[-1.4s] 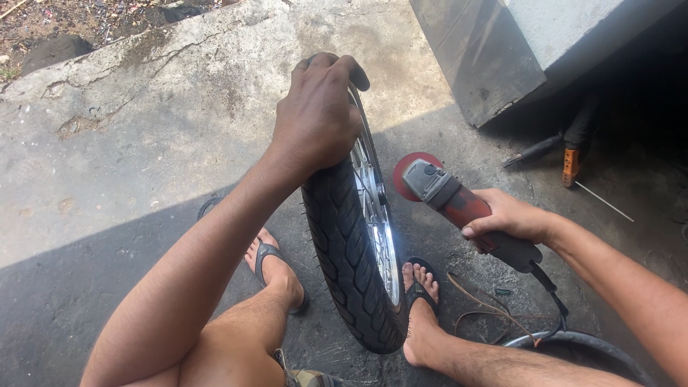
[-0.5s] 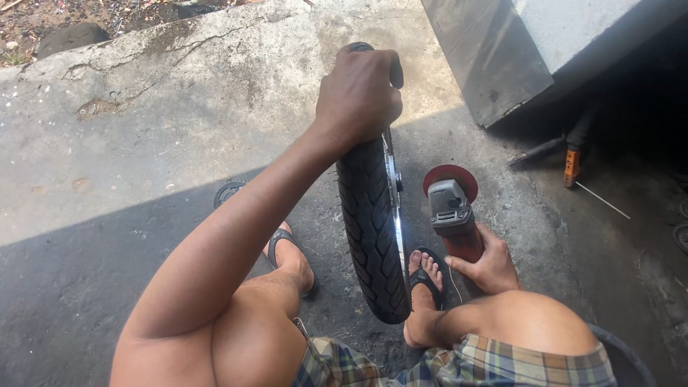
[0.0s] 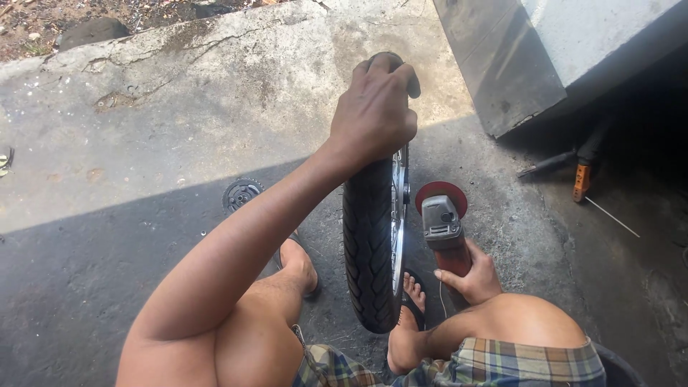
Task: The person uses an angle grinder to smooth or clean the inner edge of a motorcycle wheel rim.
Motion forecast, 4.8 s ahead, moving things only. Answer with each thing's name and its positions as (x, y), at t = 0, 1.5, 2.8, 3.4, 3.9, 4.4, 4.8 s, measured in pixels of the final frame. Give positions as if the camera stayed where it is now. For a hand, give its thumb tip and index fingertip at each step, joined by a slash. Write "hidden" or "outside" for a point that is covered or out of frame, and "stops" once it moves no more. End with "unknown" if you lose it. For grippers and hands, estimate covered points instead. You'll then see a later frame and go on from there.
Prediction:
spoked motorcycle wheel with black tire: (375, 196) (395, 155) (396, 159) stops
red corded angle grinder: (447, 239) (458, 207) (453, 202) stops
left hand: (396, 112)/(404, 94) (415, 84)/(401, 18) (409, 91)/(399, 26) stops
right hand: (437, 273)/(447, 245) (446, 229)/(453, 211) (446, 217)/(448, 209) (446, 215)/(447, 208) stops

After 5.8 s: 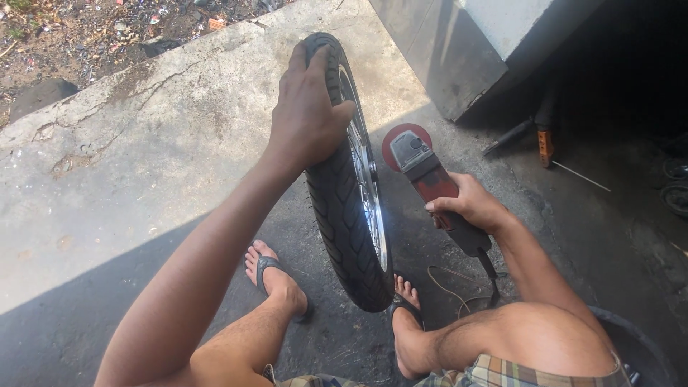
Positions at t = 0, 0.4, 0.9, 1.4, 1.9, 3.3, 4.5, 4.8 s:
red corded angle grinder: (434, 188) (427, 197) (427, 197) (426, 199) (427, 201) (423, 202) (436, 195) (434, 199)
left hand: (338, 109)/(315, 44) (338, 109)/(312, 47) (342, 110)/(316, 49) (342, 109)/(315, 48) (339, 110)/(312, 47) (340, 107)/(314, 46) (342, 123)/(315, 59) (347, 121)/(318, 55)
right hand: (428, 207)/(431, 193) (423, 220)/(425, 204) (423, 215)/(424, 202) (424, 218)/(425, 205) (426, 223)/(424, 207) (421, 226)/(420, 206) (436, 210)/(432, 202) (435, 212)/(429, 204)

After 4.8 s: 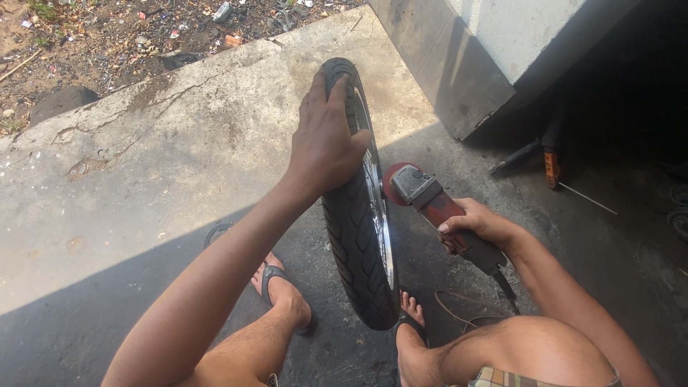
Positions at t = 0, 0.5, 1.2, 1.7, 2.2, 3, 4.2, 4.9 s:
spoked motorcycle wheel with black tire: (358, 196) (357, 198) (355, 198) (354, 196) (356, 196) (356, 191) (349, 182) (343, 177)
red corded angle grinder: (442, 215) (440, 217) (437, 218) (437, 216) (435, 220) (465, 235) (437, 184) (418, 192)
left hand: (361, 136)/(336, 74) (363, 136)/(335, 76) (357, 136)/(334, 76) (354, 136)/(332, 76) (355, 134)/(332, 73) (374, 235)/(295, 158) (362, 146)/(307, 75) (352, 144)/(299, 73)
right hand: (442, 227)/(436, 220) (440, 233)/(437, 224) (436, 238)/(434, 225) (434, 236)/(435, 222) (432, 239)/(432, 225) (459, 255)/(459, 236) (432, 200)/(431, 193) (412, 200)/(413, 201)

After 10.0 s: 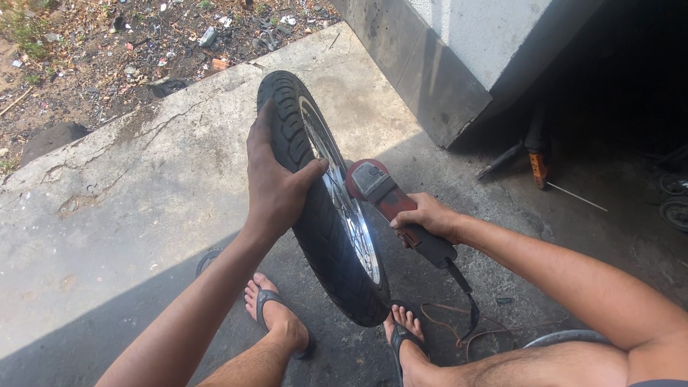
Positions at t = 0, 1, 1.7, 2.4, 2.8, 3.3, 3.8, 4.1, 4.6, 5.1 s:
left hand: (325, 167)/(265, 102) (326, 165)/(267, 101) (328, 166)/(270, 101) (325, 166)/(267, 101) (329, 166)/(271, 101) (330, 169)/(270, 102) (323, 175)/(263, 109) (324, 178)/(263, 112) (317, 178)/(258, 114) (315, 175)/(259, 111)
right hand: (394, 223)/(396, 217) (393, 219)/(397, 214) (394, 216)/(396, 214) (394, 211)/(397, 211) (389, 213)/(393, 212) (386, 211)/(388, 213) (383, 205)/(387, 214) (379, 203)/(384, 213) (378, 208)/(383, 216) (383, 210)/(386, 215)

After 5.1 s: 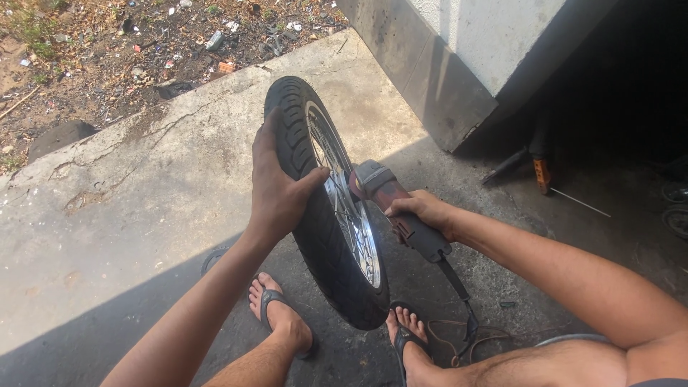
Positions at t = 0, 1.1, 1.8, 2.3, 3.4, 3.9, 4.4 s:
spoked motorcycle wheel with black tire: (326, 203) (326, 199) (323, 200) (319, 196) (312, 187) (318, 194) (320, 196)
red corded angle grinder: (399, 206) (398, 208) (398, 211) (403, 203) (383, 223) (384, 229) (377, 228)
left hand: (327, 173)/(274, 110) (324, 165)/(272, 100) (319, 165)/(270, 101) (310, 154)/(253, 98) (332, 157)/(307, 78) (340, 140)/(314, 94) (338, 145)/(335, 105)
right hand: (390, 211)/(392, 216) (392, 218)/(394, 216) (392, 221)/(394, 220) (395, 217)/(397, 215) (373, 232)/(376, 228) (377, 230)/(373, 232) (371, 228)/(365, 232)

